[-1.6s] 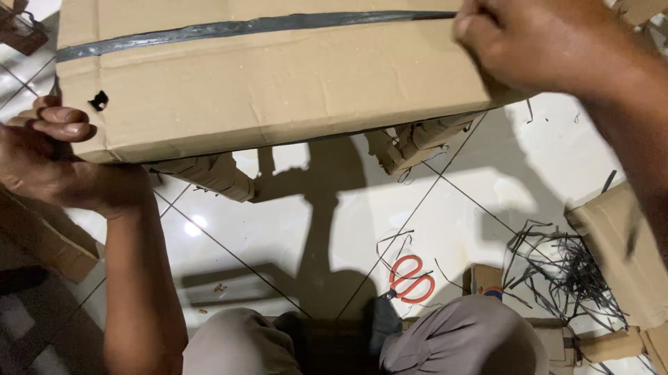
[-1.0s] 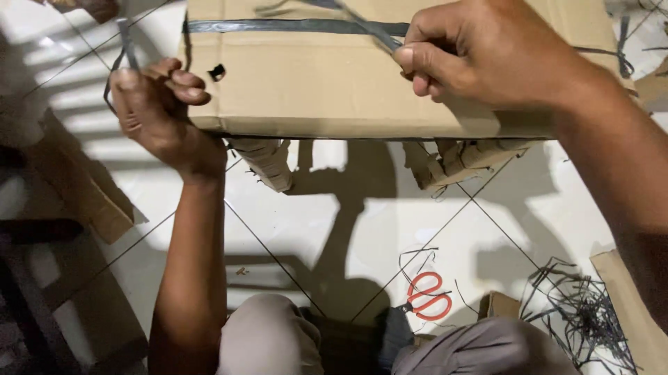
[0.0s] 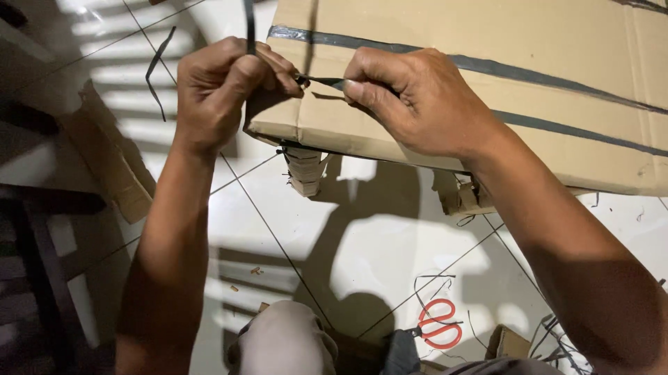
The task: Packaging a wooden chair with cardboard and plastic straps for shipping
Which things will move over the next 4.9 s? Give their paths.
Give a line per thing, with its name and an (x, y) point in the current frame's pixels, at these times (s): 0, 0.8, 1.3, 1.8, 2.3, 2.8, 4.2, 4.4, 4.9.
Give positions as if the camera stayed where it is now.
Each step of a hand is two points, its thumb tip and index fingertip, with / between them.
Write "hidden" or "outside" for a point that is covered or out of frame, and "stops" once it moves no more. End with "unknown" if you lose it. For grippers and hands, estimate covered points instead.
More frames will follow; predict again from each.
black plastic strap: (330, 82) (317, 95) (306, 30) (460, 103) (459, 100) (453, 98) (293, 88) (294, 90) (297, 95)
left hand: (260, 56)/(266, 91) (302, 55)/(325, 66) (292, 51)/(305, 74) (297, 66)/(318, 65) (303, 68)/(309, 65) (285, 38)/(312, 16) (205, 53)/(240, 72) (203, 57)/(238, 81) (197, 59)/(233, 85)
right hand: (349, 86)/(360, 101) (347, 98)/(342, 102) (318, 85)/(318, 88) (297, 68)/(287, 55) (310, 34)/(312, 53) (310, 49)/(307, 48) (326, 83)/(337, 93) (325, 92)/(333, 99) (332, 87)/(342, 91)

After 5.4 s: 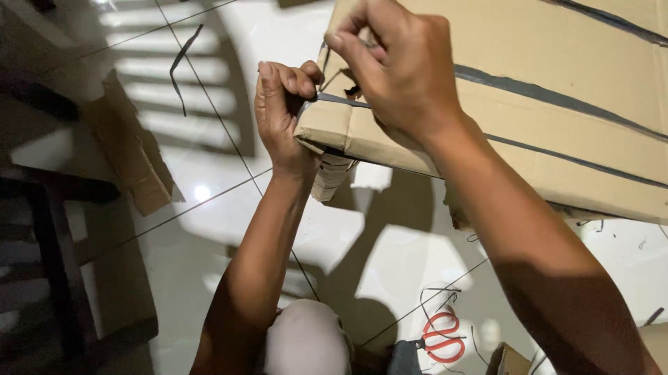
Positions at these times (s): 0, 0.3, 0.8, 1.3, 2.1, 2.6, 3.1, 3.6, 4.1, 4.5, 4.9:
black plastic strap: (336, 99) (325, 94) (345, 105) (345, 107) (362, 117) (366, 117) (367, 115) (367, 119) (364, 112) (363, 109) (370, 110)
left hand: (260, 70)/(291, 90) (260, 74)/(291, 88) (259, 62)/(288, 88) (262, 53)/(288, 82) (256, 54)/(283, 89) (256, 57)/(282, 90) stops
right hand: (332, 32)/(347, 46) (308, 10)/(336, 35) (383, 101)/(392, 116) (384, 111)/(378, 120) (407, 155)/(404, 151) (442, 142)/(428, 143) (445, 125)/(439, 125) (450, 152)/(420, 137) (437, 127)/(435, 101) (447, 111)/(433, 93) (432, 120)/(443, 111)

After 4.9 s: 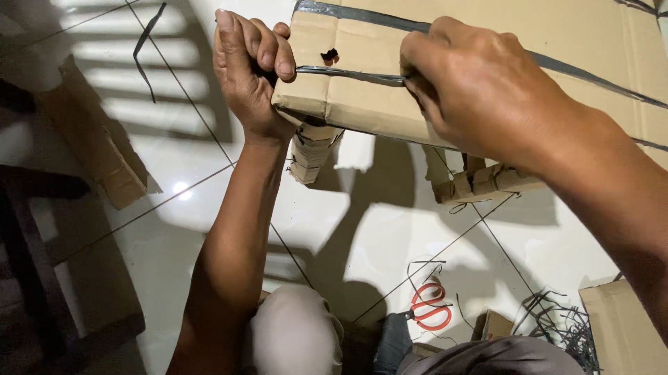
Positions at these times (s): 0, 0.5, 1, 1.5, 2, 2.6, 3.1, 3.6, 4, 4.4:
black plastic strap: (350, 74) (350, 71) (348, 75) (312, 65) (309, 67) (429, 90) (321, 72) (322, 72) (337, 76) (331, 77)
left hand: (221, 18)/(252, 57) (219, 18)/(250, 54) (219, 18)/(253, 56) (224, 13)/(252, 52) (225, 13)/(247, 48) (217, 6)/(237, 42) outside/(236, 39) (216, 19)/(239, 54) (215, 23)/(239, 63) (213, 25)/(238, 64)
right hand: (412, 83)/(423, 73) (435, 66)/(438, 58) (373, 3)/(380, 33) outside/(384, 6) outside/(318, 22) outside/(323, 7) outside/(360, 22) outside/(359, 11) (415, 57)/(426, 14) (362, 91)/(363, 57)

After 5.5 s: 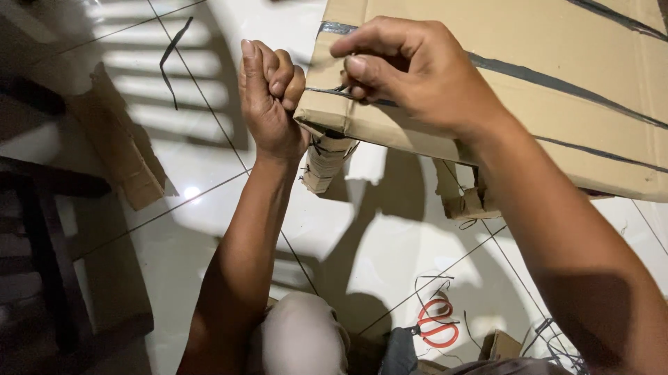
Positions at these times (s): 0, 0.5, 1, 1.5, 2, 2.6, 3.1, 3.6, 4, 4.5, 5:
black plastic strap: (332, 91) (318, 87) (435, 112) (425, 110) (292, 88) (278, 88) (315, 89) (319, 88) (329, 87) (320, 87) (311, 109)
left hand: (247, 44)/(267, 80) (248, 44)/(267, 78) (253, 42)/(271, 75) (249, 33)/(269, 70) (254, 86)/(276, 72) (299, 88)/(300, 92) (303, 78)/(288, 92) (307, 79)/(297, 89) (307, 78)/(292, 90) (310, 80)/(300, 91) (304, 91)/(297, 89)
right hand: (348, 62)/(332, 56) outside/(310, 29) (289, 16)/(302, 65) (296, 35)/(302, 53) (289, 32)/(299, 56) (297, 27)/(303, 52) (296, 19)/(302, 48) (299, 10)/(306, 40) (346, 104)/(345, 83) (332, 89)/(329, 93) (320, 78)/(282, 72)

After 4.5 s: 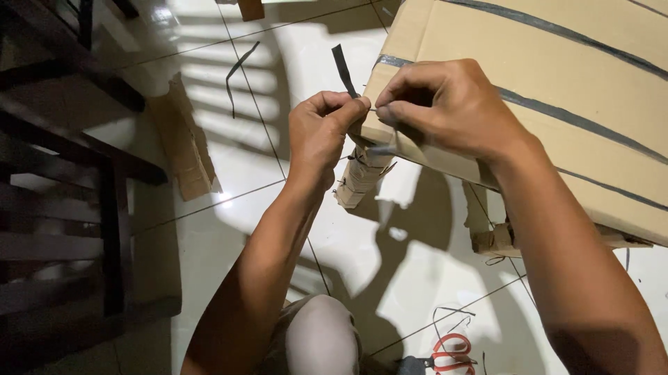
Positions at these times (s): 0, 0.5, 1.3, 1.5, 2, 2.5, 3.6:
black plastic strap: (374, 108) (362, 126) (360, 99) (362, 100) (366, 103) (370, 103) (366, 107)
left hand: (364, 102)/(354, 110) (358, 111)/(353, 108) (361, 103)/(357, 103) (362, 105)/(355, 106) (356, 101)/(360, 100) (365, 113)/(365, 106) (342, 120)/(339, 129)
right hand: (385, 111)/(382, 113) (375, 101)/(345, 93) (368, 100)/(378, 101) (372, 93)/(378, 100) (376, 85)/(372, 102) (375, 83)/(370, 104) (394, 70)/(409, 85)

